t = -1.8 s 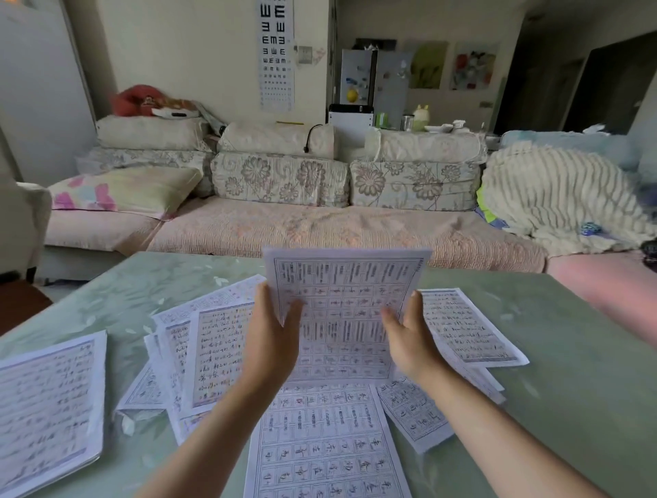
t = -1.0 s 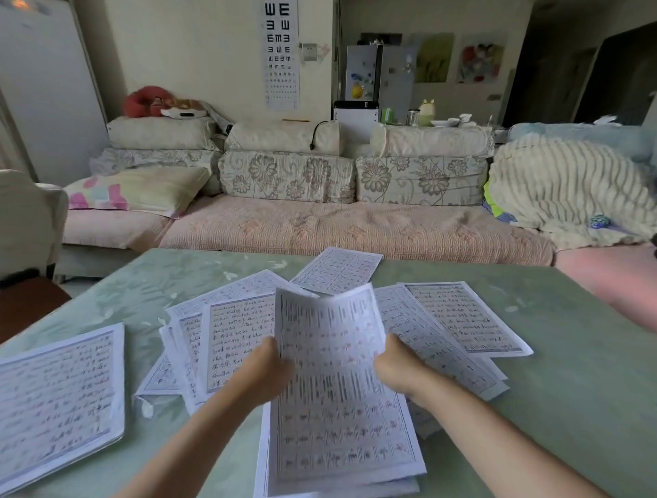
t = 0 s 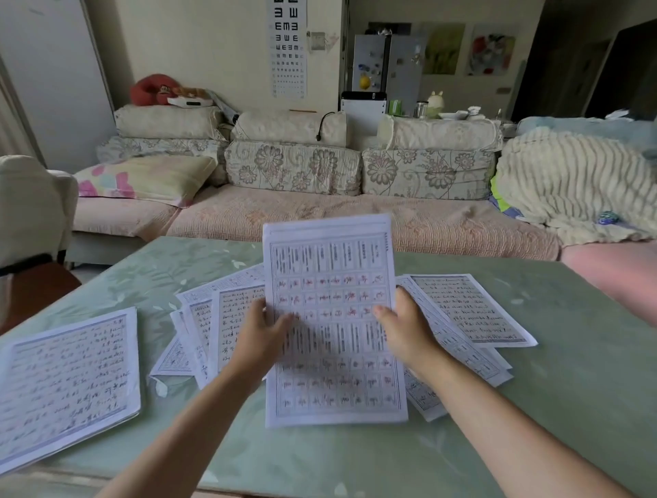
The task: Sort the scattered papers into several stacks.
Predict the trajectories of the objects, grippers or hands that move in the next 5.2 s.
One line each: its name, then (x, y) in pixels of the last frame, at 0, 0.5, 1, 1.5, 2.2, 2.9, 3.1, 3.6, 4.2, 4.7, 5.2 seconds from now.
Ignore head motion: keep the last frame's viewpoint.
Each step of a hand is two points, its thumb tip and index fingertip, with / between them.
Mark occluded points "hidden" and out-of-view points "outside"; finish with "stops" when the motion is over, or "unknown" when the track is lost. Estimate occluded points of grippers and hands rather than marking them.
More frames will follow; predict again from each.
stack of red-marked grid worksheets: (333, 321) (341, 307) (313, 295) (116, 346) (72, 383) (47, 424) (35, 393) (71, 303) (69, 305) (95, 358) (99, 353)
left hand: (292, 311)/(284, 302) (299, 302)/(290, 297) (267, 293)/(260, 295) (40, 356)/(40, 348) outside outside outside (2, 329)/outside outside (16, 361)/(18, 352) (96, 329)/(88, 322)
right hand: (377, 305)/(374, 296) (382, 300)/(394, 275) (359, 290)/(368, 270) (171, 316)/(191, 293) (115, 353)/(132, 347) (102, 391)/(92, 371) (89, 365)/(95, 347) (115, 291)/(121, 271) (125, 284)/(126, 281) (135, 329)/(130, 335) (141, 316)/(148, 303)

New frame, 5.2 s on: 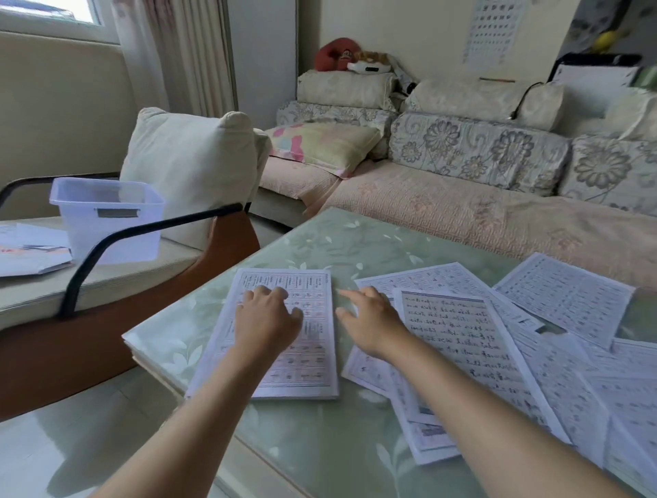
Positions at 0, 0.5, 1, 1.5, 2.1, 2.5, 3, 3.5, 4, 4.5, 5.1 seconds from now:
purple-bordered handwritten sheets: (467, 351) (458, 354) (433, 375) (472, 377) (557, 493) outside outside outside outside outside outside
vocabulary grid worksheet bunch: outside outside outside outside outside outside outside outside (597, 469) (544, 464) (588, 452)
left hand: (295, 305)/(286, 293) (397, 345)/(376, 336) (386, 334)/(380, 325) (424, 335)/(417, 321) (498, 393)/(486, 379) outside outside outside (555, 428)/(555, 413) (543, 494)/(491, 413) (560, 435)/(498, 405)
right hand: (339, 306)/(341, 289) (470, 357)/(492, 332) (453, 362)/(461, 322) (510, 343)/(505, 324) outside outside outside outside outside outside outside

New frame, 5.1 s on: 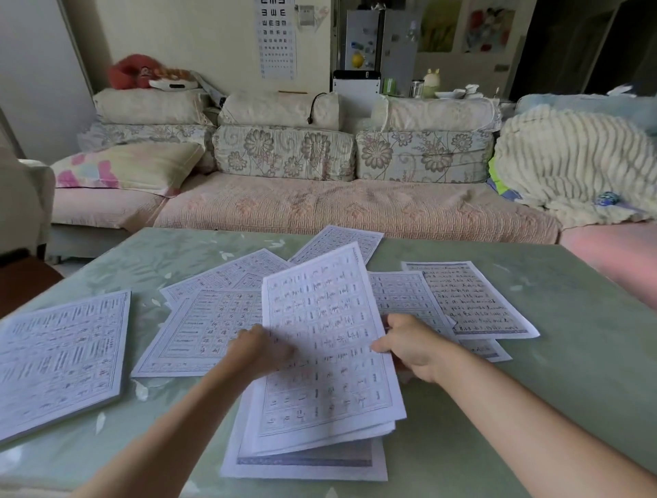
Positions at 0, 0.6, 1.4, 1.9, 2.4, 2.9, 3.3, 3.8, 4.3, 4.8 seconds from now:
vocabulary grid worksheet bunch: (323, 349) (335, 284) (315, 364) stops
purple-bordered handwritten sheets: (467, 298) (467, 298) (467, 298) (458, 299) (461, 305) (471, 297) (454, 297) (457, 280) (492, 246) (517, 288)
small-character grid worksheets: (406, 300) (406, 300) (406, 300) (415, 307) (439, 304) (451, 309) (438, 315) (439, 303) (457, 292) (440, 314)
left hand: (295, 345)/(267, 344) (302, 291)/(291, 273) (300, 336)/(283, 321) (449, 370)/(421, 314) (467, 349)/(442, 313) (457, 347)/(433, 309) (453, 345)/(426, 305) (431, 319)/(406, 285) (422, 288)/(414, 278) (399, 292)/(403, 285)
right hand: (373, 348)/(364, 333) (382, 297)/(384, 279) (393, 342)/(399, 324) (473, 329)/(481, 313) (487, 328)/(488, 320) (475, 329)/(478, 320) (471, 317)/(470, 300) (471, 321)/(473, 318) (496, 319)/(498, 314) (568, 290)/(560, 300)

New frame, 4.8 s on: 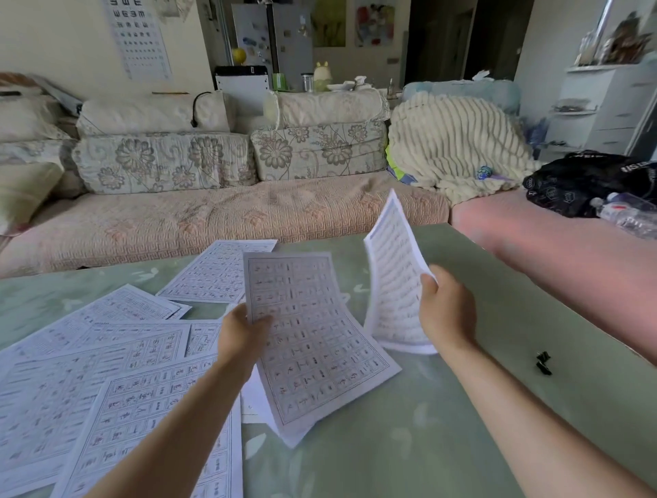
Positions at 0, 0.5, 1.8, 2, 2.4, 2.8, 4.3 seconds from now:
purple-bordered handwritten sheets: (398, 279) (322, 349) (162, 322) (145, 325) (134, 479) (140, 446) (140, 446)
small-character grid worksheets: (306, 334) (236, 317) hidden hidden hidden hidden hidden
bunch of blank white sheets: (201, 409) (201, 409) (201, 409) (201, 409) (201, 409) (201, 409) (330, 317)
left hand: (268, 314)/(271, 305) (242, 326)/(258, 336) (98, 356)/(95, 331) (51, 355)/(64, 343) (28, 477)/(53, 481) (107, 410)/(85, 404) (290, 339)/(282, 320)
right hand: (431, 277)/(425, 290) (366, 323)/(363, 324) (226, 323)/(234, 296) (225, 313)/(227, 297) (216, 410)/(211, 409) (239, 371)/(248, 376) (375, 324)/(374, 320)

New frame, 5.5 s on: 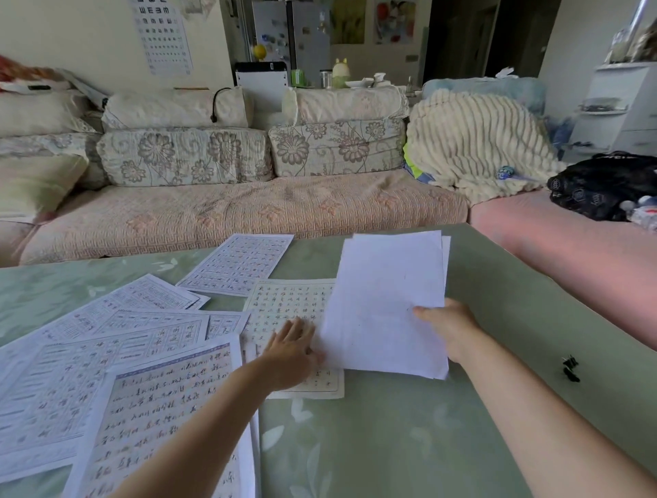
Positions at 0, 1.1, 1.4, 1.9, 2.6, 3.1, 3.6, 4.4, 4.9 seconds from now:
bunch of blank white sheets: (388, 303) (326, 336) (329, 292) (346, 274) (222, 367) outside outside outside outside
cream calligraphy sheet: (293, 323) (330, 401) (328, 387) hidden hidden hidden hidden hidden hidden
left hand: (323, 347)/(309, 319) (309, 349)/(292, 317) (305, 306)/(279, 291) (301, 287)/(293, 277) (206, 331)/(208, 321) (90, 460)/(74, 452) (99, 465)/(75, 461) (78, 350)/(67, 356) (98, 317)/(72, 297)
right hand: (411, 313)/(412, 306) (359, 334)/(366, 329) (370, 311)/(373, 298) (392, 286)/(408, 260) (322, 318)/(321, 301) (234, 406)/(243, 395) (236, 411)/(232, 414) (221, 319)/(213, 299) (240, 312)/(251, 280)

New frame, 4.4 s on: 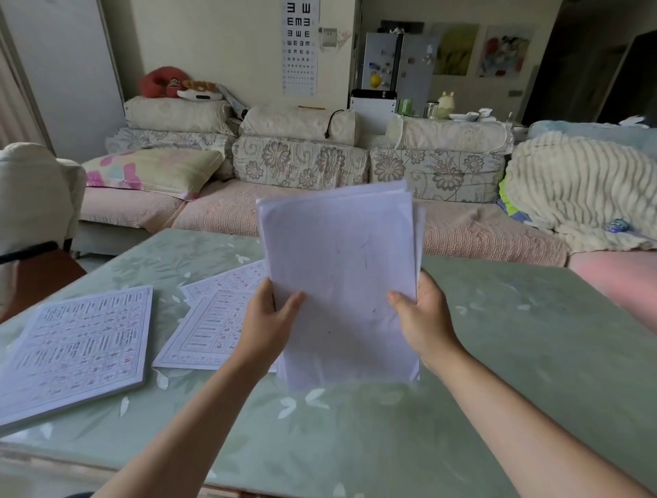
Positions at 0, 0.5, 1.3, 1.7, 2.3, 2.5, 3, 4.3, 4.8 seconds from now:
bunch of blank white sheets: (344, 290) (359, 299) (356, 304) (358, 310) (357, 299) (345, 291) (180, 314) (84, 308) (105, 271)
left hand: (301, 292)/(293, 294) (323, 272)/(311, 256) (313, 214)/(299, 216) (312, 290)/(313, 279) (309, 292)/(307, 285) (298, 290)/(293, 288) (122, 312)/(126, 316) (34, 308)/(17, 296) (50, 287)/(39, 285)
right hand: (391, 294)/(389, 279) (400, 293)/(412, 272) (404, 297)/(398, 277) (405, 307)/(408, 297) (407, 300)/(407, 292) (398, 296)/(394, 288) (233, 286)/(238, 283) (140, 292)/(133, 281) (171, 273)/(164, 268)

